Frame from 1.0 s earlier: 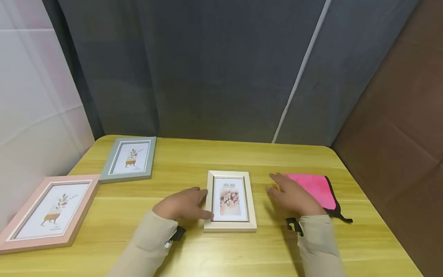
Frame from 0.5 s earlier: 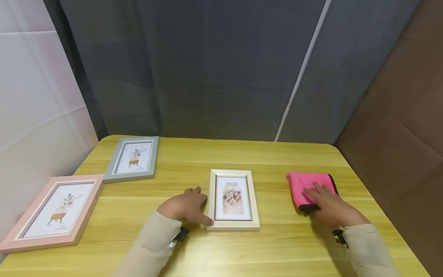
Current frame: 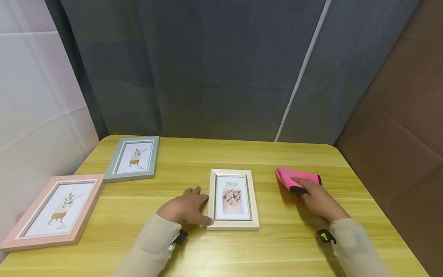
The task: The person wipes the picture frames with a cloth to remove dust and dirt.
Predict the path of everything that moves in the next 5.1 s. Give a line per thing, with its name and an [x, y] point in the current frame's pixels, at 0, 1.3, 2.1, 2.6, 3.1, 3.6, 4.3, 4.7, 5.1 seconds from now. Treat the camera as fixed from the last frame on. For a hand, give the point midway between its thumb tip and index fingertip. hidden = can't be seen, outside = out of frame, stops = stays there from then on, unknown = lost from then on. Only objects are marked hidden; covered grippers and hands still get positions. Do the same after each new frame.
pink cloth with black trim: [299, 181] [249, 179] [249, 181] [252, 208] [248, 178] [252, 208] [249, 184] [249, 203] [248, 180]
right hand: [281, 185] [237, 188] [234, 190] [240, 215] [235, 186] [241, 219] [237, 194] [237, 214] [235, 188]

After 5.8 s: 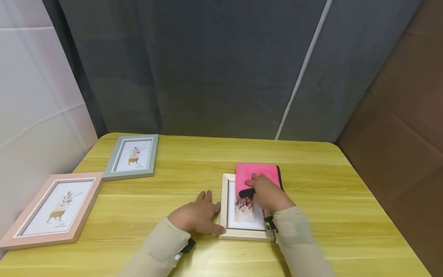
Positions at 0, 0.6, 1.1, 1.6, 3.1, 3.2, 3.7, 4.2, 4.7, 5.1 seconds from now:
pink cloth with black trim: [258, 178] [261, 179] [247, 181] [268, 179] [266, 179] [269, 179] [251, 180] [251, 182] [264, 180] [249, 181]
right hand: [241, 187] [245, 187] [229, 191] [250, 185] [249, 186] [250, 186] [238, 189] [233, 191] [247, 187] [231, 191]

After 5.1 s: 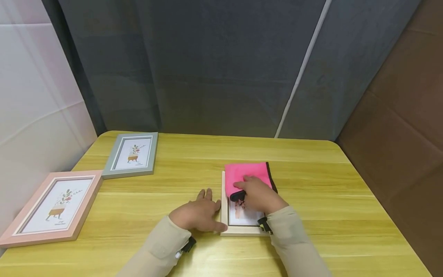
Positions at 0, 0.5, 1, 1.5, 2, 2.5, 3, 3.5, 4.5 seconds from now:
pink cloth with black trim: [249, 179] [239, 183] [238, 210] [237, 181] [237, 207] [237, 182] [236, 207] [236, 182] [236, 197]
right hand: [231, 189] [226, 194] [224, 221] [218, 194] [221, 219] [218, 192] [219, 219] [218, 193] [220, 209]

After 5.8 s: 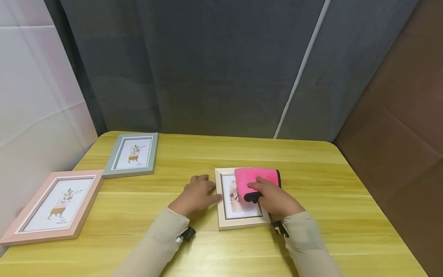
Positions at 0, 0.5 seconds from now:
pink cloth with black trim: [258, 183] [248, 189]
right hand: [243, 189] [234, 197]

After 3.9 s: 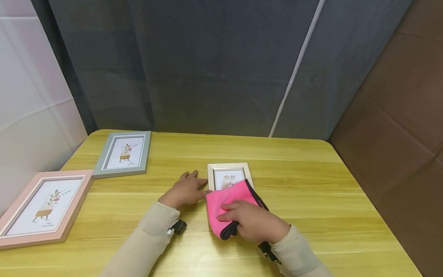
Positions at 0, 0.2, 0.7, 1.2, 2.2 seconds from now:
pink cloth with black trim: [235, 207] [239, 203] [273, 190] [297, 190] [297, 190]
cream picture frame: [232, 192] [232, 192] [232, 192] [232, 191] [258, 152]
left hand: [200, 186] [200, 186] [200, 185] [210, 201] [236, 164]
right hand: [221, 219] [228, 216] [261, 199] [281, 200] [282, 200]

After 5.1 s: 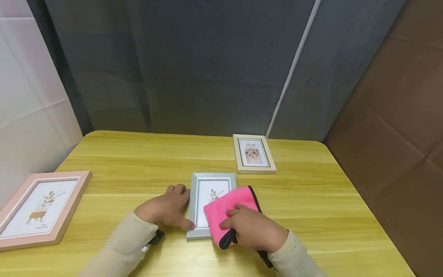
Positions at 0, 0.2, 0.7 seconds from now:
pink cloth with black trim: [233, 214] [233, 212] [234, 183]
right hand: [217, 232] [218, 226] [216, 194]

